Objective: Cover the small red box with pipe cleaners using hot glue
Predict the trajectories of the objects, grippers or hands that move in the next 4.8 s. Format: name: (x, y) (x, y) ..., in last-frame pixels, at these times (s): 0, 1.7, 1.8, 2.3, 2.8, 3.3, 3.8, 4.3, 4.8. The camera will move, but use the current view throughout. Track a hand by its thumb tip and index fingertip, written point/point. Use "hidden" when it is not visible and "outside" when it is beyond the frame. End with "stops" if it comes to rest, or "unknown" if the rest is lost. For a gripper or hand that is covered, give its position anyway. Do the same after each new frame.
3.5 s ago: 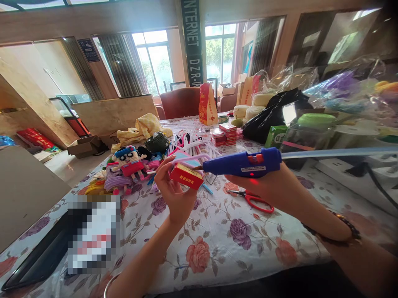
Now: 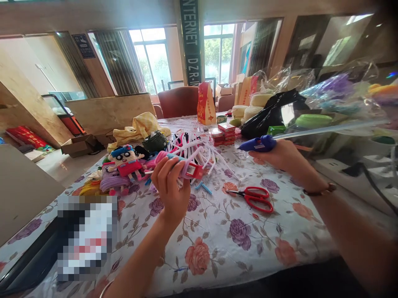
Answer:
small red box wrapped in pipe cleaners: (182, 167) (199, 171) (199, 171) (201, 175) (203, 182) (201, 181) stops
blue hot glue gun: (260, 145) (259, 153) stops
pale lilac pipe cleaner: (187, 164) hidden hidden hidden (210, 164) (208, 169) (205, 173) stops
left hand: (188, 170)/(186, 161) (201, 175)/(195, 157) (202, 175)/(196, 157) (204, 177)/(196, 159) (208, 183)/(198, 163) (209, 184)/(194, 165) (206, 182)/(188, 163) stops
right hand: (251, 154)/(265, 157) (252, 155)/(258, 164) (252, 157)/(258, 166) (245, 159)/(257, 171) (227, 165)/(227, 169) (222, 170)/(223, 175) (220, 178)/(220, 183) (217, 178)/(217, 185) (217, 181)/(215, 187)

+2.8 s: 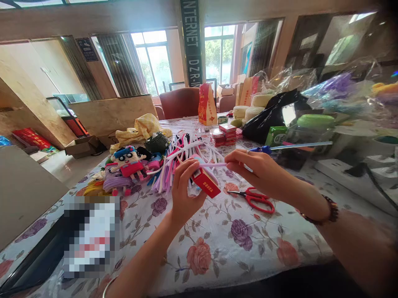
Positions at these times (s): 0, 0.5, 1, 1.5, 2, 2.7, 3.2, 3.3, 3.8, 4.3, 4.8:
small red box wrapped in pipe cleaners: (205, 182) (202, 181) (200, 181) (198, 180) (200, 180) (201, 177) (197, 172) (195, 171) (195, 173) stops
pale lilac pipe cleaner: (211, 165) (210, 169) (207, 173) (204, 173) (204, 174) (202, 173) (200, 171) (201, 172) (209, 176) (212, 177) (203, 175)
left hand: (209, 183)/(199, 163) (210, 184)/(195, 165) (207, 182)/(190, 164) (210, 182)/(186, 164) (208, 182)/(188, 166) (196, 177)/(194, 164) (188, 175)/(198, 167) (189, 175)/(199, 170) (197, 182)/(209, 182) (198, 180)/(210, 181) (191, 178)/(205, 168)
right hand: (227, 165)/(228, 169) (223, 171)/(224, 175) (221, 178)/(221, 183) (217, 178)/(218, 185) (218, 181)/(216, 187) (222, 174)/(217, 179) (219, 168)/(210, 178) (216, 169)/(207, 176) (213, 168)/(207, 181) (214, 166)/(211, 184) (209, 184)/(205, 181)

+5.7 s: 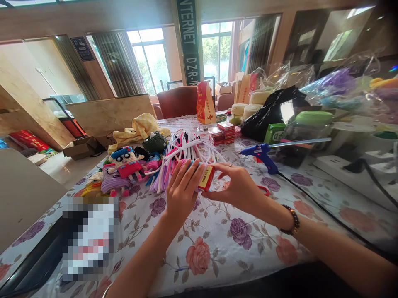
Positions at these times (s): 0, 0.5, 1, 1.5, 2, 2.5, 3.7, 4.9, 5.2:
pale lilac pipe cleaner: (201, 174) (200, 171) (208, 169) (210, 169) (210, 169) (211, 171) (210, 171) (205, 172) (206, 173)
left hand: (193, 181)/(206, 165) (192, 177)/(199, 162) (208, 183)/(205, 166) (207, 186)/(212, 179) (207, 187)/(210, 181) (208, 189)/(210, 180) (205, 188)/(210, 183) (204, 183)/(208, 167) (205, 183)/(210, 169)
right hand: (203, 195)/(202, 171) (204, 189)/(202, 170) (212, 184)/(203, 163) (213, 188)/(204, 158) (211, 185)/(207, 160) (213, 186)/(207, 163) (210, 189)/(206, 164) (198, 190)/(214, 173) (197, 193)/(215, 174)

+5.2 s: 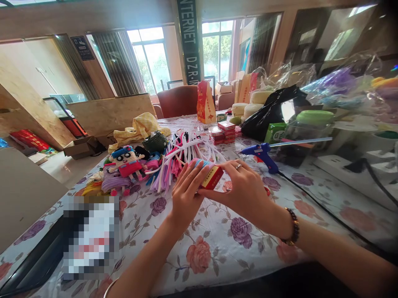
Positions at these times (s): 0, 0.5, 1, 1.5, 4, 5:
right hand: (198, 192)/(216, 173) (197, 193)/(215, 174) (197, 192)/(214, 173) (195, 196)/(216, 173) (214, 173)/(210, 168) (217, 164)/(215, 172)

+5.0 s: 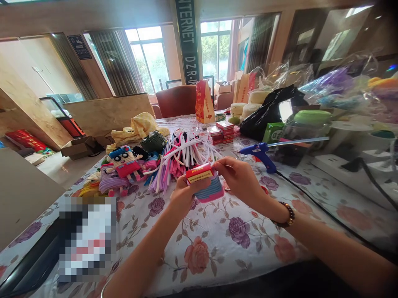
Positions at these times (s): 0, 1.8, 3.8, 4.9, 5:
small red box wrapped in pipe cleaners: (205, 182) (195, 176) stops
blue hot glue gun: (257, 151) hidden (264, 140) (242, 151) (242, 151)
pale lilac pipe cleaner: (211, 175) (195, 171) (195, 172) hidden hidden
left hand: (210, 181)/(204, 171) (198, 170)/(194, 166) (199, 172)/(197, 164) (202, 175)/(198, 167) (202, 176)/(198, 167)

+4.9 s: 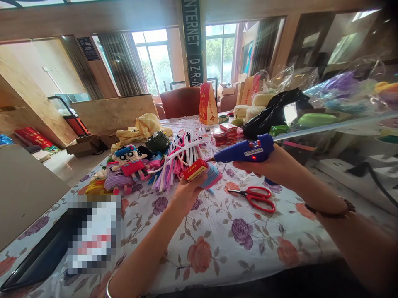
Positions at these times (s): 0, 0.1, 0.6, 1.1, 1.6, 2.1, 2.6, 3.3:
right hand: (234, 164)/(237, 158) (234, 164)/(237, 158) (232, 165)/(237, 160) (232, 166)/(236, 155) (233, 166)/(240, 161) (235, 166)/(244, 165) (235, 166)/(247, 166) (234, 164)/(237, 155)

